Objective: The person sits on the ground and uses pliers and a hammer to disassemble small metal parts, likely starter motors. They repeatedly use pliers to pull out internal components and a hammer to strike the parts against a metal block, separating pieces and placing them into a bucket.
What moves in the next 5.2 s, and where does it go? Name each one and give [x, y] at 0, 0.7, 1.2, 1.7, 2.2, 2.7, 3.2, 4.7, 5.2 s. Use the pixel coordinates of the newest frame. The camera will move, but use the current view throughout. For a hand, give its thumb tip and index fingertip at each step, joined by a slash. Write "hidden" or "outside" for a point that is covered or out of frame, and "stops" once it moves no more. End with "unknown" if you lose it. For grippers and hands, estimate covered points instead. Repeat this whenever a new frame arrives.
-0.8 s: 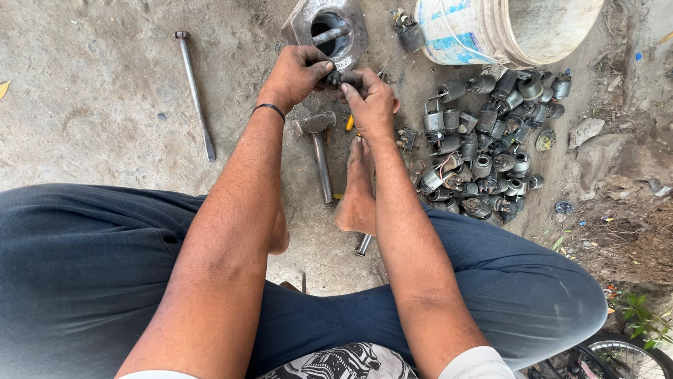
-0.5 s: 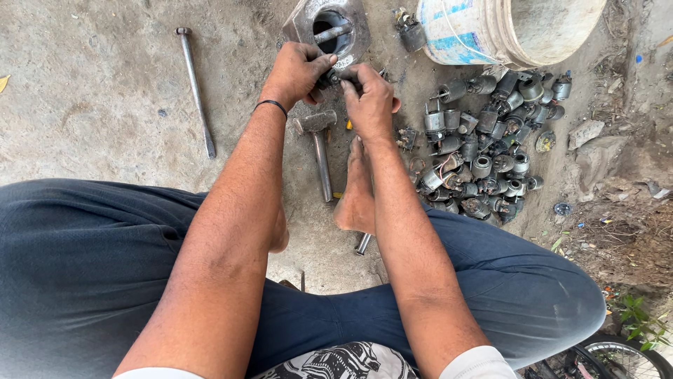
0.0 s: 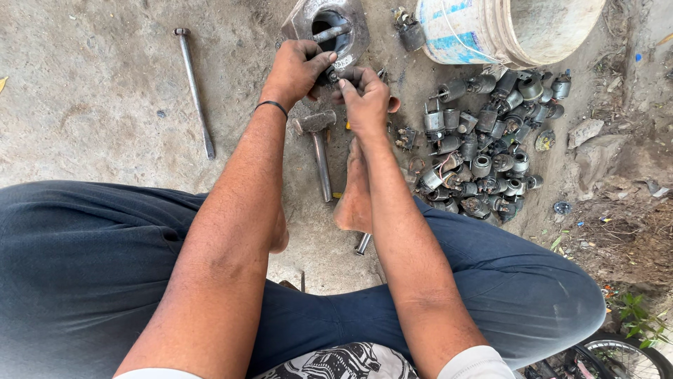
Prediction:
yellow-handled pliers: [364, 104] [364, 104] [377, 108] [523, 265] [572, 317] [594, 321] [583, 303] [525, 309] [503, 270]
dark metal motor part: [330, 76] [321, 69] [333, 61] [466, 90] [498, 122] [506, 115] [500, 126] [435, 129] [441, 121]
left hand: [335, 53]/[327, 66] [334, 46]/[322, 70] [329, 11]/[333, 47] [506, 49]/[471, 77] [559, 91]/[498, 102] [563, 84]/[502, 95] [574, 96]/[510, 106] [492, 105]/[443, 103] [491, 91]/[444, 92]
right hand: [343, 79]/[342, 73] [349, 115]/[381, 115] [360, 117]/[365, 114] [425, 191]/[425, 177] [448, 200]/[447, 195] [456, 201]/[456, 199] [450, 199]/[445, 195] [404, 214]/[386, 209] [394, 201]/[377, 192]

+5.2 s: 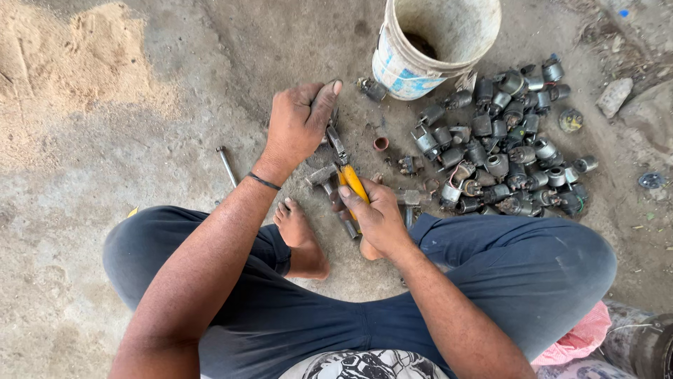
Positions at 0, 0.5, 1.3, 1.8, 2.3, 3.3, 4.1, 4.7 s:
yellow-handled pliers: [345, 168] [340, 177] [398, 206] outside [582, 284] [403, 144] [397, 143] [397, 143]
dark metal motor part: [329, 120] [328, 126] [305, 113] [308, 121] [311, 128] [343, 146] [324, 130] [331, 133]
left hand: [336, 87]/[325, 104] [335, 87]/[331, 114] [295, 86]/[303, 119] unknown
right hand: [344, 189]/[338, 191] [342, 204]/[333, 207] [392, 230]/[380, 240] outside [554, 257]/[545, 249] [352, 166]/[372, 150] [359, 178]/[372, 165] [378, 175]/[386, 156]

